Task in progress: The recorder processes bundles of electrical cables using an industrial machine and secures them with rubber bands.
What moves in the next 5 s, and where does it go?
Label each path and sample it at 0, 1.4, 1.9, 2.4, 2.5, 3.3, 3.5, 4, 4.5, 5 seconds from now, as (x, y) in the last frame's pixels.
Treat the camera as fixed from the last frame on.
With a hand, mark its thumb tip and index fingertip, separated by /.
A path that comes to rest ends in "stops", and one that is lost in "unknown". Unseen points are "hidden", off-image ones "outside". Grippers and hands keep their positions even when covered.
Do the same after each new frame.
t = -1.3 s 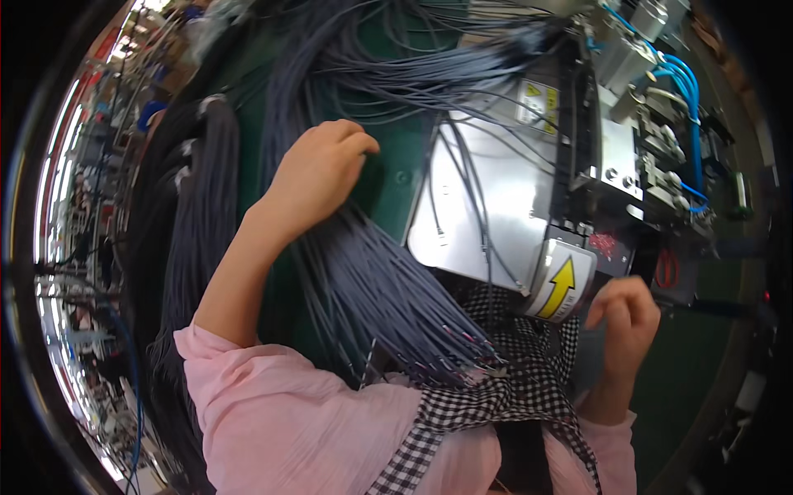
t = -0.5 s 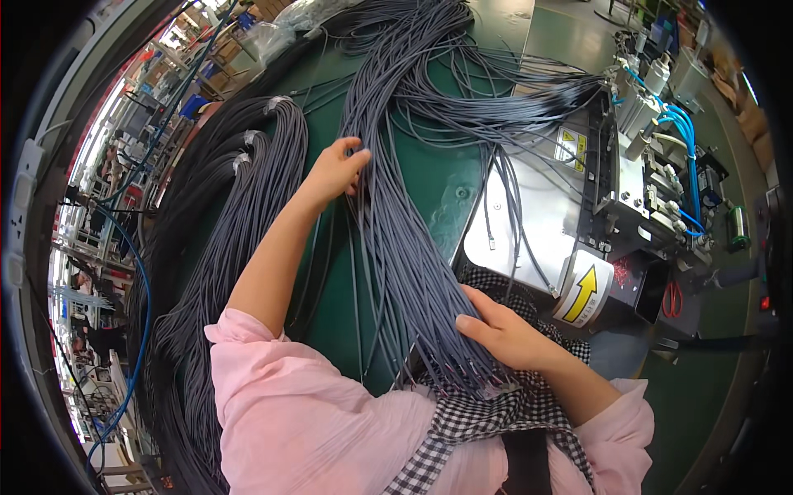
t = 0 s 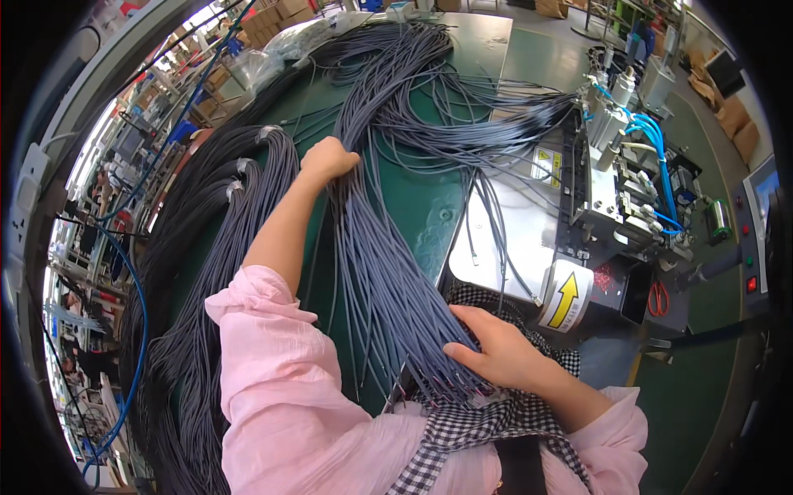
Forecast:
bunch of grey cables with stripped ends: (372, 235) (493, 238) (498, 284) (506, 257) (489, 230) (551, 243) (555, 242) (479, 247) (567, 223) (543, 198)
left hand: (353, 159)/(334, 156) (407, 244)/(400, 241) (487, 219)/(525, 203) (510, 255)/(520, 245) (545, 293)/(550, 283) (582, 274)/(563, 277) (584, 277)/(568, 282) (565, 254)/(555, 256) (582, 256)/(571, 254) (568, 220)/(560, 220)
right hand: (454, 346)/(454, 306) (479, 167)/(463, 172) (488, 251)/(477, 266) (619, 355)/(606, 339) (640, 340)/(631, 311) (659, 254)/(633, 235) (662, 245)/(635, 222) (619, 280)/(637, 216) (662, 290)/(654, 268) (612, 279)/(610, 263)

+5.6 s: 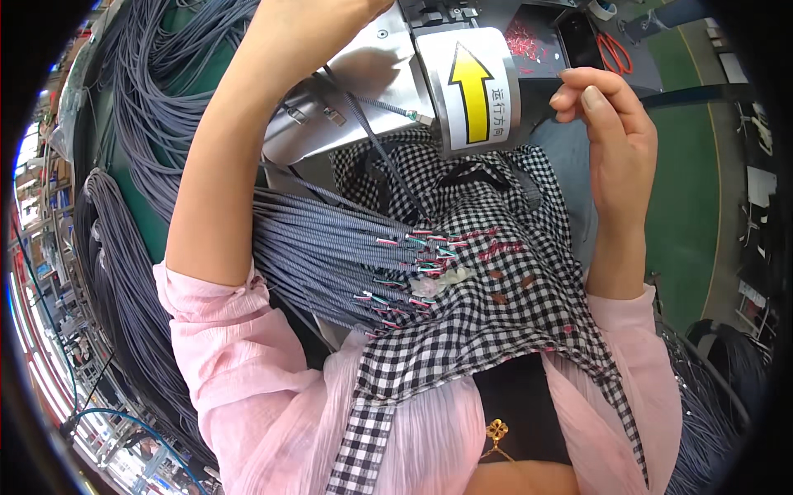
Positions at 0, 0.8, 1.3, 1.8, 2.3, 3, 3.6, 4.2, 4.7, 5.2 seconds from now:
bunch of grey cables with stripped ends: outside (370, 8) (383, 42) (391, 42) (392, 39) (270, 54) (280, 68) (286, 73) stops
left hand: outside (412, 18)/(404, 19) (409, 52)/(397, 45) (408, 58)/(404, 47) (423, 59)/(407, 52) (427, 44)/(422, 29) (427, 46)/(417, 39) (418, 60)/(457, 18) (415, 61)/(460, 18) (416, 67)/(459, 19)
right hand: (590, 90)/(563, 73) (548, 63)/(534, 49) (476, 20)/(473, 18) (484, 22)/(482, 17) (479, 20)/(483, 15) (480, 28)/(485, 31) (473, 36)/(482, 37) (477, 34)/(478, 32) (469, 33)/(467, 40) (472, 31)/(474, 42)

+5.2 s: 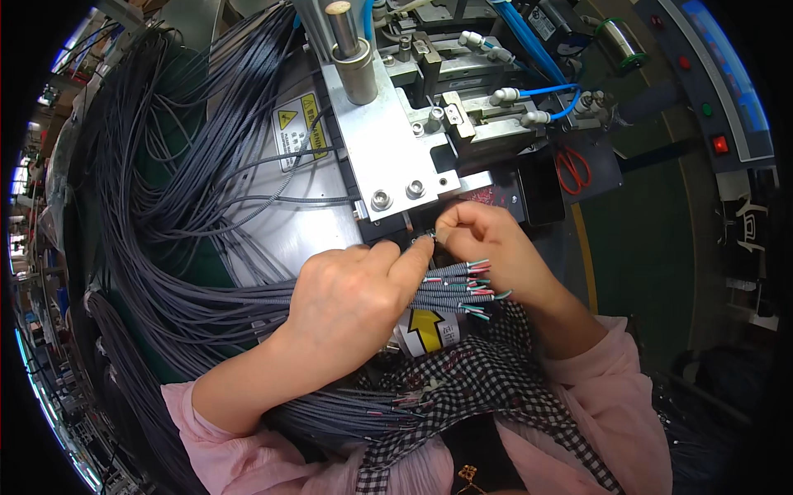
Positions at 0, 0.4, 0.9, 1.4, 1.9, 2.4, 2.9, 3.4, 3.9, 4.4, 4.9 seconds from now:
bunch of grey cables with stripped ends: (280, 304) (241, 320) (257, 328) (259, 328) (261, 328) (268, 330) (270, 309) (275, 304) (280, 302) (239, 311) (254, 326)
left hand: (389, 290)/(424, 243) (348, 290)/(370, 257) (392, 315)/(405, 285) (387, 282)/(379, 269) (396, 270)/(383, 272) (400, 301)/(392, 283) (396, 286)/(405, 273) (393, 275)/(390, 283) (400, 273)/(393, 280) (345, 290)/(369, 259) (398, 298)/(406, 277)
right hand: (437, 231)/(439, 240) (437, 236)/(438, 243) (423, 287)/(417, 273) (433, 251)/(434, 243) (441, 245)/(441, 239) (442, 279)/(440, 276) (445, 242)/(447, 237) (436, 238)/(441, 237) (445, 226)/(448, 229) (431, 232)/(431, 240) (420, 272)/(423, 256)

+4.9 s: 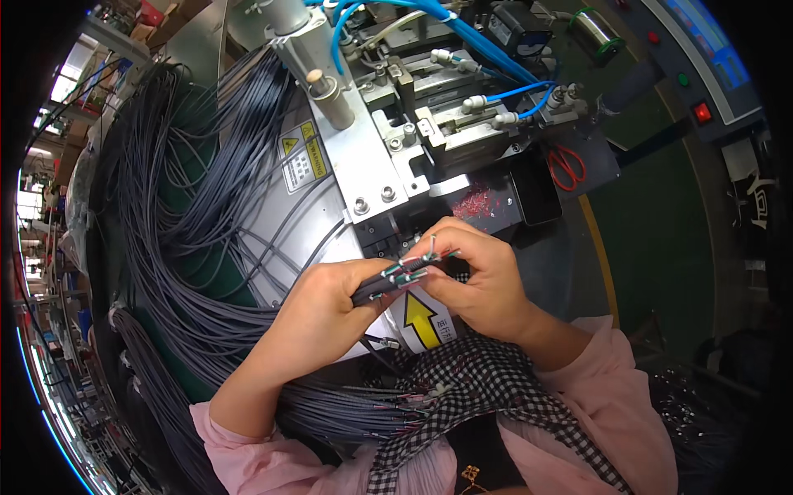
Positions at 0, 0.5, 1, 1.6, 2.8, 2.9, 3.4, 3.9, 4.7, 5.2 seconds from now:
bunch of grey cables with stripped ends: (265, 324) (271, 323) (271, 321) (285, 309) (293, 306) (290, 306) (247, 311) (267, 326) (273, 325) (271, 315)
left hand: (395, 297)/(401, 277) (390, 275)/(375, 271) (390, 291)/(381, 282) (398, 277)/(384, 284) (395, 273)/(387, 282) (392, 274)/(389, 276) (338, 265)/(351, 234) (398, 286)/(393, 277) (397, 276)/(390, 285) (397, 290)/(392, 284)
right hand: (410, 271)/(412, 256) (431, 244)/(430, 238) (438, 267)/(437, 264) (432, 243)/(441, 247) (432, 235)/(433, 239) (430, 236)/(429, 242) (441, 233)/(440, 233) (421, 270)/(423, 255) (429, 250)/(428, 245) (439, 258)/(439, 261)

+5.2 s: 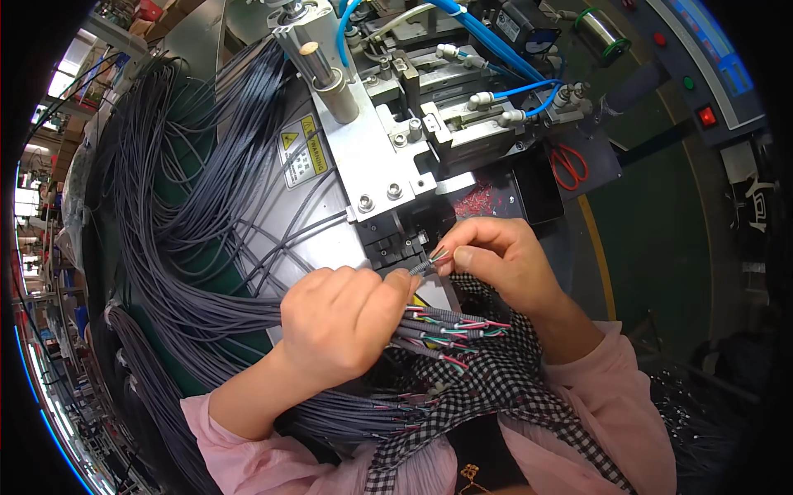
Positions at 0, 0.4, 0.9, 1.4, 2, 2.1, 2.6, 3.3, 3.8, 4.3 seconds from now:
bunch of grey cables with stripped ends: (270, 314) (291, 305) (291, 299) (281, 300) (262, 316) (266, 318) (271, 319) (277, 321) (275, 318) (286, 305)
left hand: (400, 289)/(395, 283) (404, 274)/(393, 283) (398, 270)/(392, 278) (390, 270)/(393, 252) (360, 296)/(385, 254) (367, 300)/(393, 257) (383, 295)/(388, 266) (395, 288)/(388, 281) (403, 281)/(388, 279) (392, 277)/(388, 287)
right hand: (443, 257)/(443, 260) (436, 244)/(445, 249) (435, 236)/(440, 232) (430, 233)/(428, 240) (433, 271)/(430, 258) (434, 274)/(427, 260) (437, 245)/(431, 234) (438, 248)/(437, 242) (440, 260)/(438, 258) (434, 245)/(440, 245)

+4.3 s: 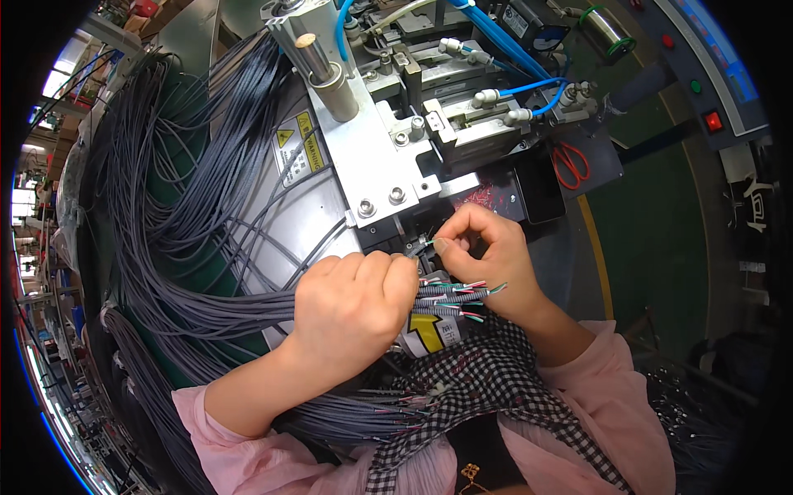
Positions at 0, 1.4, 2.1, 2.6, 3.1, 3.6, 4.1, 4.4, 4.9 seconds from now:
bunch of grey cables with stripped ends: (283, 309) (241, 315) (262, 322) (270, 321) (273, 321) (276, 323) (266, 310) (279, 304) (283, 300)
left hand: (392, 279)/(388, 291) (341, 277)/(358, 244) (391, 276)/(384, 271) (388, 287)/(381, 273) (393, 273)/(380, 273) (408, 287)/(389, 285) (392, 297)/(396, 286) (394, 285)/(395, 287) (392, 281)/(385, 291)
right hand: (436, 246)/(442, 247) (435, 237)/(434, 233) (440, 254)/(439, 244) (440, 247)/(437, 239) (441, 246)/(436, 240) (444, 252)/(442, 246) (448, 257)/(449, 258) (444, 249)/(449, 248) (437, 246)/(444, 241)

